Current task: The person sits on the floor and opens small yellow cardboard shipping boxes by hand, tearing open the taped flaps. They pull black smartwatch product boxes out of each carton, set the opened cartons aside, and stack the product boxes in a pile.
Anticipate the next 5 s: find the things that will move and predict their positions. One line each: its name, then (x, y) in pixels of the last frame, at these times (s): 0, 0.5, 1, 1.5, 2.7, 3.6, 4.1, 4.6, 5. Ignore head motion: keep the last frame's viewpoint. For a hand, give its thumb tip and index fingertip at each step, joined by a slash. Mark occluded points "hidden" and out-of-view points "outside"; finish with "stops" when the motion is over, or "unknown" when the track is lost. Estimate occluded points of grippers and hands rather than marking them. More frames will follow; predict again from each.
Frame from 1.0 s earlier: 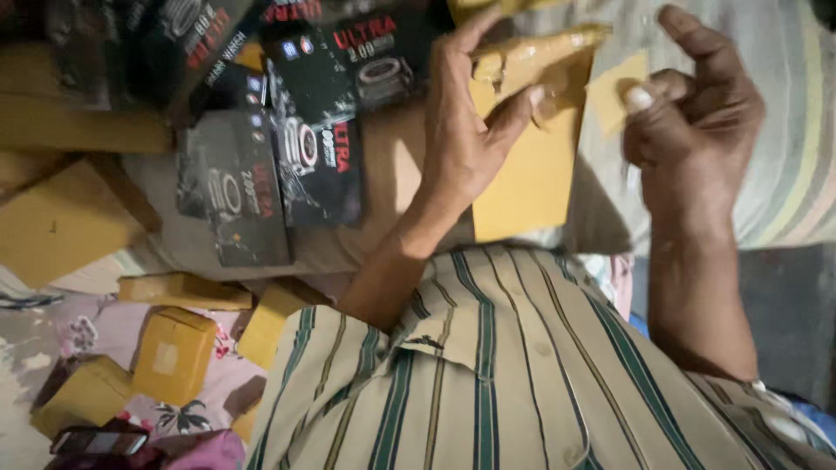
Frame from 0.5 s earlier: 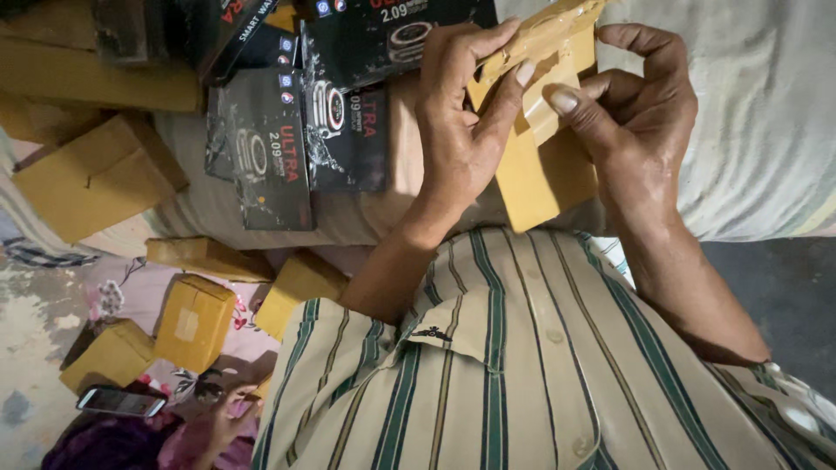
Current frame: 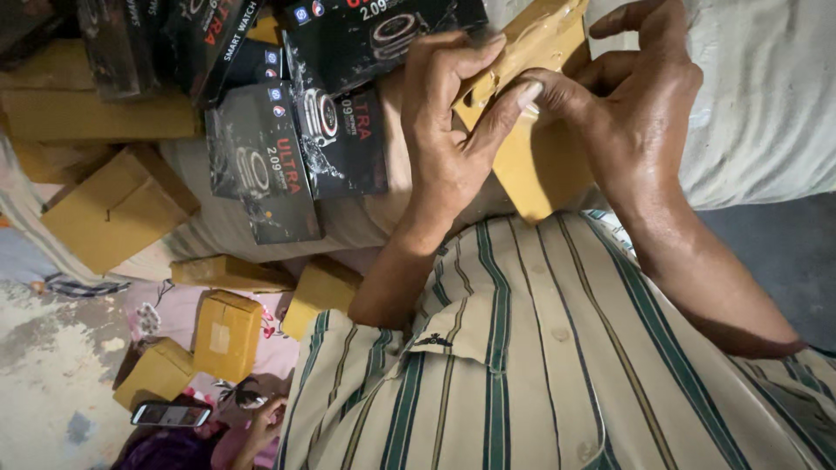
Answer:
yellow cardboard box: (538, 115) (509, 123) (512, 122) (559, 94) (573, 87) (576, 60) (557, 121) (574, 125) (567, 125)
piece of tan packing tape: (534, 107) (508, 119) (512, 126) hidden (504, 102) (524, 78) (473, 133) hidden hidden
left hand: (526, 85)/(494, 47) (478, 94)/(455, 70) (482, 105)/(454, 73) (511, 43)/(484, 12) (467, 38)/(465, 44) (515, 30)/(474, 12) (409, 147)/(414, 98) (526, 95)/(505, 72) (508, 76)/(492, 71)
right hand: (537, 83)/(606, 33) (531, 143)/(610, 63) (520, 178)/(548, 98) (501, 73)/(528, 5) unknown

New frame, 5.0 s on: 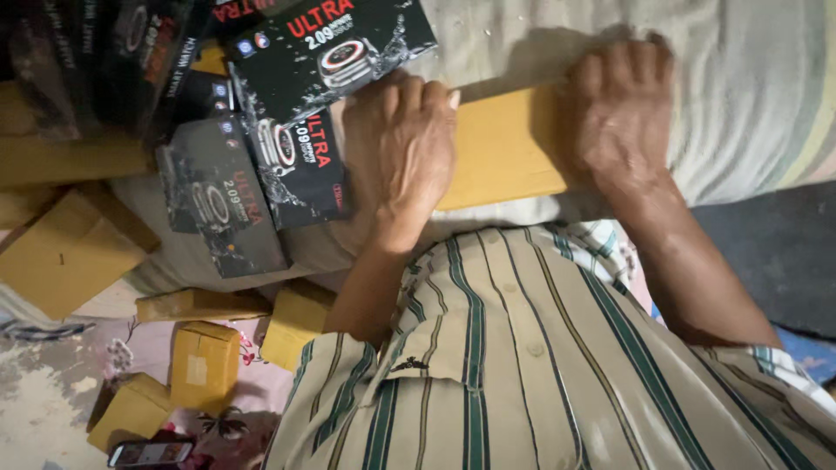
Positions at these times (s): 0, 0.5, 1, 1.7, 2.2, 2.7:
yellow cardboard box: (522, 144) (511, 145) (509, 155) (493, 119) (486, 117) (492, 119)
left hand: (462, 98)/(446, 93) (451, 103)/(435, 96) (510, 225)/(472, 98) (461, 187)/(439, 66) (472, 179)/(424, 72) (431, 92)/(414, 79)
right hand: (559, 99)/(576, 79) (550, 89)/(567, 76) (515, 209)/(523, 90) (526, 185)/(516, 50) (524, 155)/(539, 28) (524, 71)/(545, 35)

